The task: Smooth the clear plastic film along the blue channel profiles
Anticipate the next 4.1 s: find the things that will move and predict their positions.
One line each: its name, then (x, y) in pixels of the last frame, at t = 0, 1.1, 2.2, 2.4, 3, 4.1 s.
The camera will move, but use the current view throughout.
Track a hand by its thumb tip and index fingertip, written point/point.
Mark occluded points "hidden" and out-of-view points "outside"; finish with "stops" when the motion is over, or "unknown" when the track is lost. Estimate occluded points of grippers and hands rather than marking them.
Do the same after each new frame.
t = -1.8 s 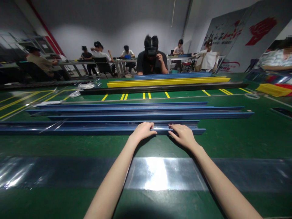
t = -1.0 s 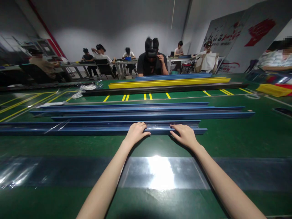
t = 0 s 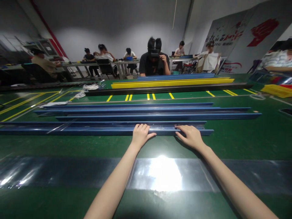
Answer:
blue channel profile lined with clear film: (105, 129) (109, 128) stops
right hand: (177, 133)/(176, 129) (165, 130)/(165, 129) (164, 130)/(161, 127) stops

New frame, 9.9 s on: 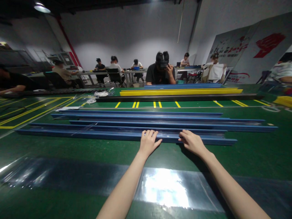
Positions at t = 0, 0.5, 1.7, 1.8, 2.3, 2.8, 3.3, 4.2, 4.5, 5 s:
left hand: (161, 139)/(158, 133) (162, 140)/(157, 134) (162, 141)/(156, 138) (162, 141)/(157, 138) (162, 141)/(156, 138) (162, 141)/(156, 138) (162, 141)/(156, 139) (163, 141)/(154, 137) (162, 141)/(155, 137) (163, 140)/(158, 136)
right hand: (180, 138)/(181, 140) (184, 138)/(184, 140) (173, 139)/(173, 138) (172, 140)/(171, 138) stops

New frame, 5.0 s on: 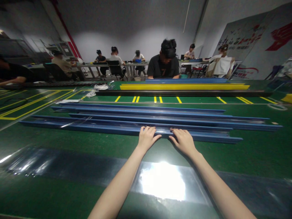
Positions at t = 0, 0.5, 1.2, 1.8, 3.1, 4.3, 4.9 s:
right hand: (170, 136)/(171, 132) (170, 136)/(171, 133) (170, 136)/(171, 133) (170, 136)/(173, 136) stops

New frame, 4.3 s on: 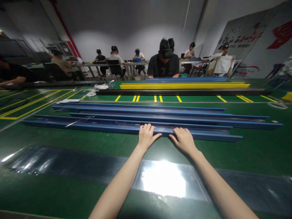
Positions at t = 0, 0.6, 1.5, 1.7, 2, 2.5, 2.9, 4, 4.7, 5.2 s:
blue channel profile lined with clear film: (130, 128) (130, 128) (136, 129) (141, 129) (147, 129) (148, 129) (147, 129) (154, 130) stops
right hand: (170, 135)/(174, 136) (171, 135)/(174, 136) (172, 134)/(173, 135) (177, 134)/(179, 135) (185, 134)/(186, 135) (180, 135)/(183, 135) (170, 134)/(172, 134) (179, 133)/(181, 135) stops

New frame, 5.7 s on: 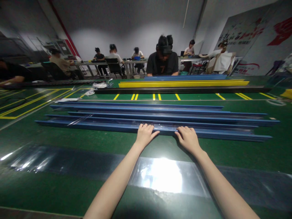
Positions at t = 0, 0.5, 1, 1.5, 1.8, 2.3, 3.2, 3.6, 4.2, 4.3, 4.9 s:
blue channel profile lined with clear film: (150, 128) (150, 128) (150, 128) (150, 128) (150, 128) (151, 128) (156, 129) (160, 129) stops
left hand: (159, 132)/(153, 131) (159, 132)/(153, 132) (159, 132)/(152, 130) (159, 132)/(152, 130) (159, 132)/(152, 130) (159, 132)/(153, 130) (160, 134)/(159, 130) (159, 133)/(158, 127) (160, 133)/(155, 128) stops
right hand: (176, 132)/(177, 133) (176, 132)/(177, 133) (176, 132)/(177, 133) (175, 132)/(177, 134) (176, 132)/(177, 133) (172, 133)/(169, 131) (173, 131)/(175, 132) (180, 131)/(181, 133) (186, 132)/(186, 133) (184, 132)/(185, 132) (173, 134)/(174, 132)

